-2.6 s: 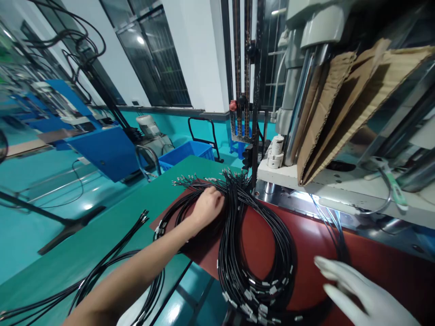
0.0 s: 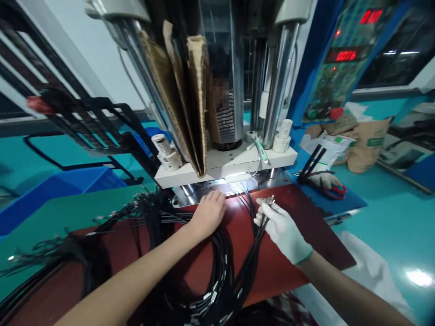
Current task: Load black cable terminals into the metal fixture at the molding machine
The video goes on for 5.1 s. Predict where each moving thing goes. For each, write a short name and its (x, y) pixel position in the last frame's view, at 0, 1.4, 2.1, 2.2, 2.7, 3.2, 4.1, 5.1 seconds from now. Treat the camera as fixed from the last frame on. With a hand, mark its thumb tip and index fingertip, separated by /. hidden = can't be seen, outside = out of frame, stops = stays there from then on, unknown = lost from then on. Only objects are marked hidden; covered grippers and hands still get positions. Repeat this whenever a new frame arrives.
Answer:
small bunch of black cables with terminals: (253, 254) (250, 278) (249, 278) (249, 276) (248, 275) (245, 280) (246, 276) (246, 274)
left hand: (228, 207)/(227, 201) (244, 205)/(238, 220) (240, 208)/(234, 219) (241, 208)/(234, 219) (242, 210)/(237, 222) (246, 218)/(238, 226) (244, 216)/(240, 227) (240, 215)/(238, 227)
right hand: (262, 204)/(260, 202) (235, 237)/(242, 251) (243, 241)/(246, 236) (248, 240)/(255, 236) (242, 238)/(246, 246) (236, 237)/(238, 244) (240, 237)/(252, 254) (247, 231)/(247, 235)

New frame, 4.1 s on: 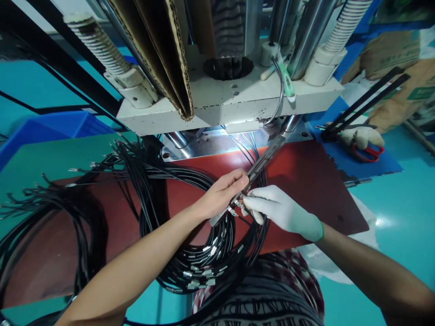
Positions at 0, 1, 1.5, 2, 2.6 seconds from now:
long slotted metal fixture bar: (247, 181) (243, 179) (247, 180) (245, 179) (245, 171)
small bunch of black cables with terminals: (250, 244) (250, 241) (248, 242) (249, 238) (254, 233)
right hand: (245, 201)/(258, 220) (253, 196)/(253, 198) (247, 193)/(253, 208) (270, 200)/(267, 199) (338, 176)/(314, 183)

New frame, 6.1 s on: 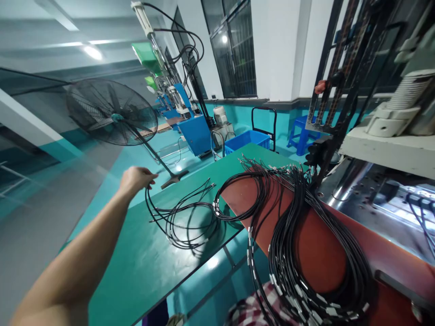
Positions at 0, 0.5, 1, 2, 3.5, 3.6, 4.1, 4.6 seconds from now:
long slotted metal fixture bar: (411, 295) (411, 295) (411, 295) outside outside outside outside outside
pair of black cables with terminals: (160, 217) (235, 271) hidden outside outside outside outside outside

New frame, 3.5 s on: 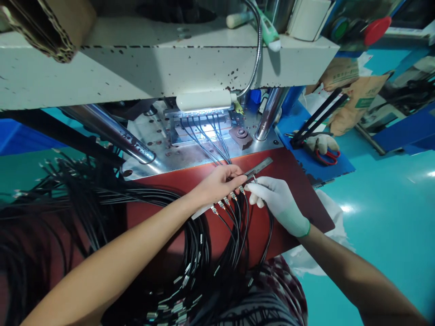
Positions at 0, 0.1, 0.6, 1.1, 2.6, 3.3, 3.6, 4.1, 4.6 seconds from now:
long slotted metal fixture bar: (234, 186) (232, 184) (233, 185) (236, 186) (237, 187) (236, 188) (237, 188) (238, 191) (260, 189)
small bunch of black cables with terminals: (235, 237) (235, 236) (235, 237) (237, 238) (238, 235) (238, 235) (240, 237) (241, 239) (256, 238)
pair of black cables with terminals: (269, 235) (271, 234) (270, 236) (269, 236) (270, 233) (270, 232) (269, 233) (270, 232) (285, 236)
bunch of black cables with molded plugs: (215, 147) (215, 147) (215, 147) (215, 147) (215, 147) (215, 147) (215, 147) (215, 147) (213, 165)
left hand: (247, 177)/(243, 184) (248, 175)/(243, 183) (247, 176)/(243, 184) (251, 178)/(245, 185) (253, 179)/(246, 185) (252, 180)/(247, 186) (254, 181)/(245, 186) (254, 183)/(249, 191) (214, 179)/(222, 181)
right hand: (248, 184)/(251, 198) (252, 184)/(249, 194) (249, 185)/(251, 199) (252, 186)/(251, 197) (253, 185)/(266, 192) (255, 186)/(265, 193) (254, 184)/(262, 191) (269, 179)/(259, 172) (292, 188)/(285, 180)

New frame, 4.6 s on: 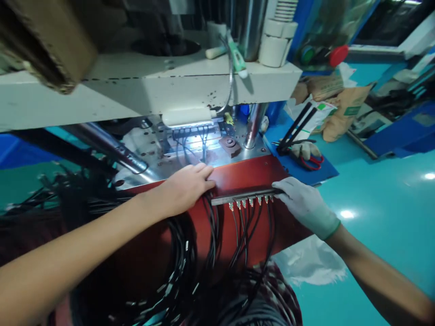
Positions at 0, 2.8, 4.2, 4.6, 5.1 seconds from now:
long slotted metal fixture bar: (249, 195) (237, 184) stops
long slotted metal fixture bar: (192, 127) (199, 171) (200, 170) (198, 172) (204, 173)
small bunch of black cables with terminals: (243, 243) (235, 230) stops
pair of black cables with terminals: (272, 240) (257, 228) stops
bunch of black cables with molded plugs: (203, 172) hidden (4, 246) stops
small black plastic sprue: hidden hidden (236, 137) (346, 192) (348, 211)
right hand: (278, 192)/(272, 186) (194, 177)/(199, 173) (242, 140)/(236, 139) (341, 207)/(339, 203) (343, 210)/(345, 206)

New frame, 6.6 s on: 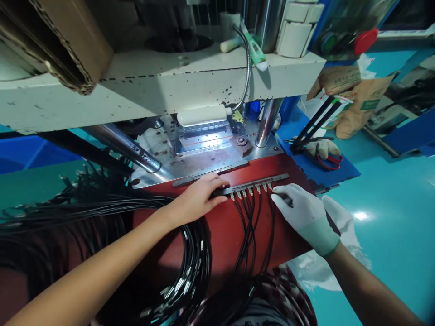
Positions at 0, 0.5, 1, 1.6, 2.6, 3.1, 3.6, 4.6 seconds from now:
large looped bundle of black cables: (160, 258) (160, 258) (165, 263) (175, 258) (158, 243) (162, 262) (173, 244) (105, 235)
small bunch of black cables with terminals: (249, 231) (247, 230) (243, 246) (243, 246) hidden hidden hidden hidden
left hand: (226, 195)/(232, 187) (234, 192)/(238, 187) (164, 319)/(168, 268) (167, 321)/(171, 279) (26, 325)/(49, 299) (5, 240)/(86, 229) (76, 215)/(100, 220) (6, 271)/(32, 240)
right hand: (276, 195)/(275, 193) (278, 184)/(273, 173) (245, 236)/(239, 219) (214, 299)/(214, 288) (173, 279)/(131, 290) outside (141, 233)/(145, 212) (139, 240)/(94, 242)

